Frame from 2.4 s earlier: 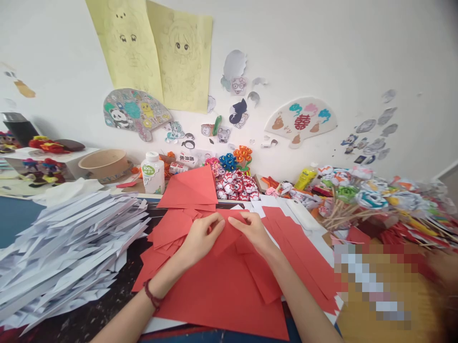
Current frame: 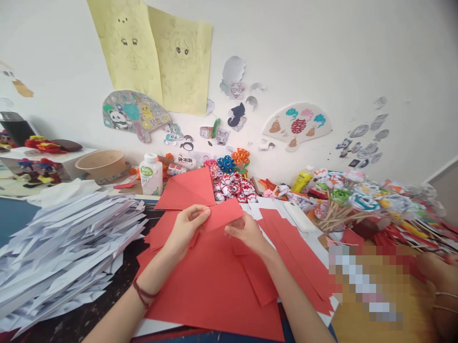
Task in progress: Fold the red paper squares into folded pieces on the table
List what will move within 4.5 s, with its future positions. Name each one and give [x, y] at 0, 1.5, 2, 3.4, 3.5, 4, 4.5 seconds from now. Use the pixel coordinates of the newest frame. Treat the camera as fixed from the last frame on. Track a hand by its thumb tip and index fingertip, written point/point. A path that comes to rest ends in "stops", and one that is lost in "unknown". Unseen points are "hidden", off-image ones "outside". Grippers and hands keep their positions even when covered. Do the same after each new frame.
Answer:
red paper square: [223, 215] [232, 237] [224, 229] [220, 244] [220, 248] [221, 254] [221, 260]
left hand: [211, 210]/[210, 214] [227, 233]/[224, 235] [220, 217]/[221, 224] [220, 226]/[216, 228] [220, 225]/[218, 228] [220, 228]/[221, 232] [221, 231]/[223, 234]
right hand: [226, 227]/[223, 216] [236, 210]/[226, 210] [235, 222]/[225, 209] [227, 226]/[225, 228] [226, 226]/[224, 230] [225, 229]/[221, 234] [225, 231]/[222, 236]

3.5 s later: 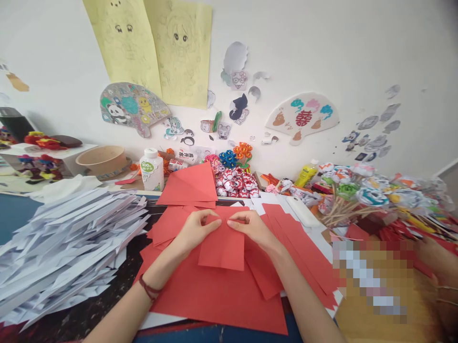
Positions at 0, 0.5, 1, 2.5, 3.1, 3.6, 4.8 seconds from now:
red paper square: [223, 243] [225, 249] [224, 256] [224, 245] [224, 243] [224, 234] [226, 227]
left hand: [223, 220]/[221, 223] [223, 223]/[224, 227] [223, 226]/[226, 230] [221, 220]/[223, 223] [222, 220]/[221, 221] [219, 213]/[215, 219] [216, 207]/[217, 213]
right hand: [229, 222]/[227, 225] [228, 224]/[224, 229] [227, 226]/[225, 232] [230, 220]/[228, 224] [230, 219]/[228, 223] [234, 215]/[229, 219] [242, 207]/[237, 213]

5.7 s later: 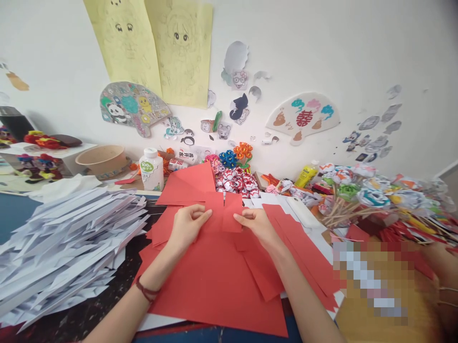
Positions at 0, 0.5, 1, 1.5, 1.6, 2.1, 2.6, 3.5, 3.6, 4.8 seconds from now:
red paper square: [223, 212] [224, 208] [221, 214] [175, 222] [174, 227] [170, 232] stops
red paper square: [245, 240] [245, 240] [245, 240] [245, 240] [245, 240] [249, 237] [251, 234] [239, 220] [239, 219] [241, 207]
small stack of red paper sheets: [263, 273] [263, 273] [263, 273] [263, 273] [263, 273] [263, 273] [266, 270] [254, 255] stops
left hand: [214, 212]/[207, 218] [209, 206]/[204, 214] [217, 213]/[212, 211] [173, 211]/[167, 212] [178, 207]/[175, 208] [235, 230]/[231, 219] [234, 227]/[231, 217] [218, 200]/[221, 199] [216, 197]/[219, 196] [233, 222]/[236, 208]
right hand: [235, 215]/[234, 222] [243, 208]/[241, 216] [232, 215]/[230, 227] [240, 223]/[240, 215] [240, 226]/[240, 215] [239, 226]/[241, 216] [252, 215]/[250, 209] [250, 216]/[248, 205] [251, 218]/[248, 207] [239, 207]/[236, 215]

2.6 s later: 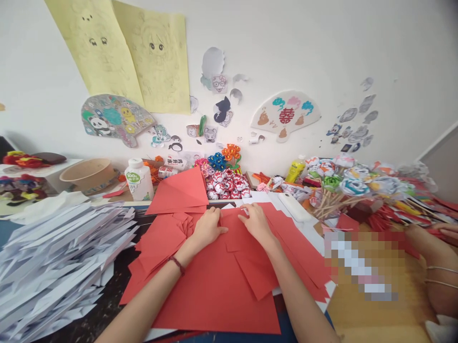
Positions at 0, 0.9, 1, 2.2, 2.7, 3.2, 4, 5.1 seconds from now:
red paper square: [238, 235] [224, 223] [223, 222] [218, 211] [213, 225] [209, 227] [202, 238] [208, 231]
small stack of red paper sheets: [254, 270] [240, 258] stops
left hand: [226, 230]/[223, 220] [207, 204]/[211, 203] [204, 202]/[208, 200] [221, 225]/[224, 210] [214, 218]/[214, 220] [215, 218]/[215, 220] [208, 212]/[203, 225] [214, 219]/[206, 231]
right hand: [243, 216]/[241, 210] [241, 217]/[239, 206] [242, 219]/[239, 208] [226, 210]/[225, 218] [223, 216]/[226, 225] [223, 218]/[225, 227] [220, 226]/[223, 234] [222, 222]/[227, 229]

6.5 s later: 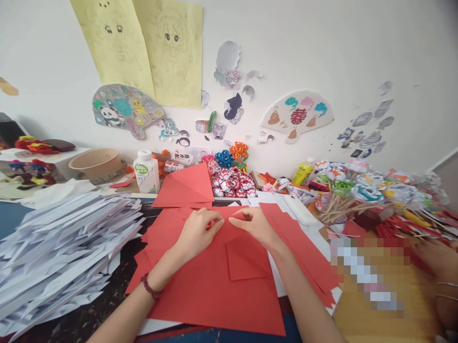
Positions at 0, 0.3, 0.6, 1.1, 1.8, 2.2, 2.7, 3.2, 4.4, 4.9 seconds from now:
red paper square: [225, 229] [223, 238] [227, 222] [227, 230] [209, 210] [224, 216] [227, 215] [229, 216] [223, 252] [223, 252]
left hand: [221, 221]/[221, 228] [221, 225]/[219, 234] [206, 216]/[206, 222] [218, 216]/[217, 224] [200, 200]/[199, 205] [217, 209]/[219, 215] [230, 228]/[228, 204] [221, 218]/[227, 208] [223, 224]/[224, 227] [225, 222]/[226, 226]

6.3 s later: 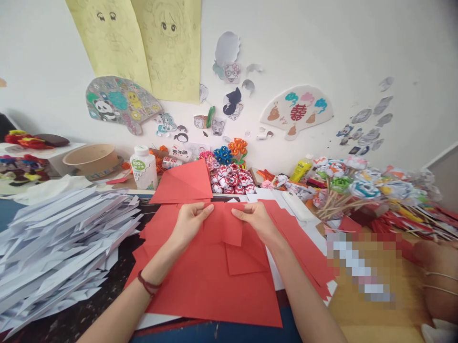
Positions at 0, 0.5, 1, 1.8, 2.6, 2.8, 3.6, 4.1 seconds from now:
red paper square: [222, 224] [225, 215] [224, 207] [218, 199] [214, 198] [220, 198] [168, 205] [169, 224]
left hand: [218, 206]/[216, 217] [221, 209]/[219, 214] [213, 205]/[205, 219] [215, 210]/[207, 218] [209, 204]/[199, 216] [214, 205]/[204, 217] [168, 204]/[159, 214] [231, 217]/[224, 227]
right hand: [234, 211]/[228, 208] [238, 205]/[233, 206] [236, 208]/[235, 214] [237, 207]/[234, 209] [249, 198]/[248, 202] [241, 202]/[240, 209] [244, 212]/[239, 209] [246, 218]/[250, 208]

